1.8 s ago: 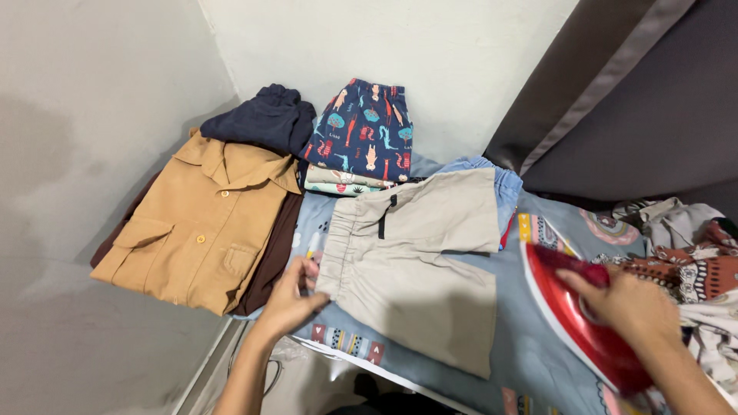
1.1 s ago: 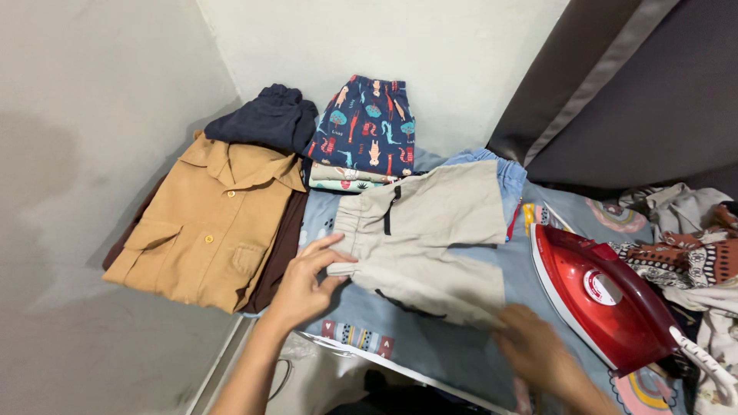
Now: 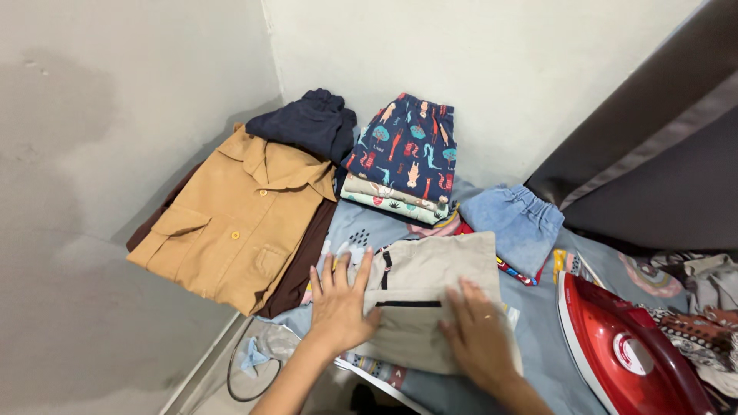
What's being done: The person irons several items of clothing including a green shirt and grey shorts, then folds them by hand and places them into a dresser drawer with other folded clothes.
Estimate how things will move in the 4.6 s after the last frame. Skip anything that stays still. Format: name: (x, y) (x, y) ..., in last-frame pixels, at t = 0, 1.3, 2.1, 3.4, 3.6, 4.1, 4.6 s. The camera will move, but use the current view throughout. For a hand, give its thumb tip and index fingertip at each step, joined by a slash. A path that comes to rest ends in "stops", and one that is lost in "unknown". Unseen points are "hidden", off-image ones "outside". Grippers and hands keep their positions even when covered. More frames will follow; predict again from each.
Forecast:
grey shorts: (429, 300) (434, 320) (464, 323) (545, 220) (529, 209) (522, 213) (528, 217)
left hand: (378, 317)/(369, 249) (375, 329)/(381, 311) (417, 322)/(428, 265) (526, 205)/(499, 199) (517, 202)/(495, 180) (493, 211)/(478, 209) (496, 210)/(481, 212)
right hand: (444, 322)/(453, 287) (448, 336)/(432, 291) (402, 316)/(417, 290) (563, 213)/(594, 192) (546, 198)/(581, 172) (508, 193)/(516, 172) (497, 242)/(518, 192)

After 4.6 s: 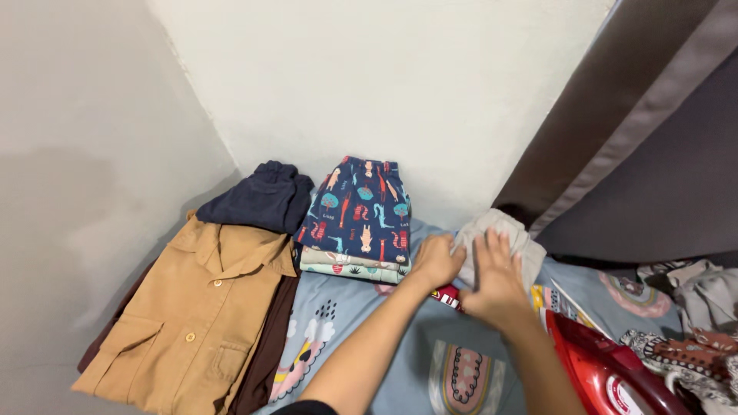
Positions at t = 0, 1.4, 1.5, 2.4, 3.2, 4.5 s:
grey shorts: (498, 249) (361, 204) (366, 201) (429, 262) outside outside
light blue denim shorts: hidden (306, 245) (312, 242) (352, 384) outside hidden
navy patterned shorts: (360, 212) (360, 212) (360, 212) (336, 270) outside outside
left hand: (464, 244)/(451, 246) (321, 241)/(314, 241) (326, 236)/(316, 236) (370, 254)/(409, 238) outside outside
right hand: (468, 284)/(481, 226) (323, 267)/(326, 196) (327, 267)/(333, 192) (395, 362)/(363, 291) outside outside

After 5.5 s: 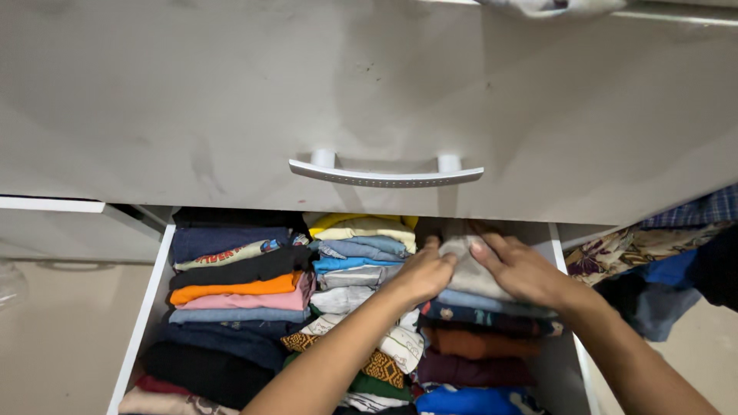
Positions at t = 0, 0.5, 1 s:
grey shorts: (475, 267) (468, 249) (452, 266)
light blue denim shorts: (487, 303) (476, 277) (476, 297)
navy patterned shorts: (490, 319) (488, 297) (485, 319)
left hand: (456, 250)/(431, 232) (476, 379)/(458, 268) (463, 410)/(488, 316)
right hand: (481, 245)/(486, 237) (463, 235)/(456, 212) (431, 247)/(432, 231)

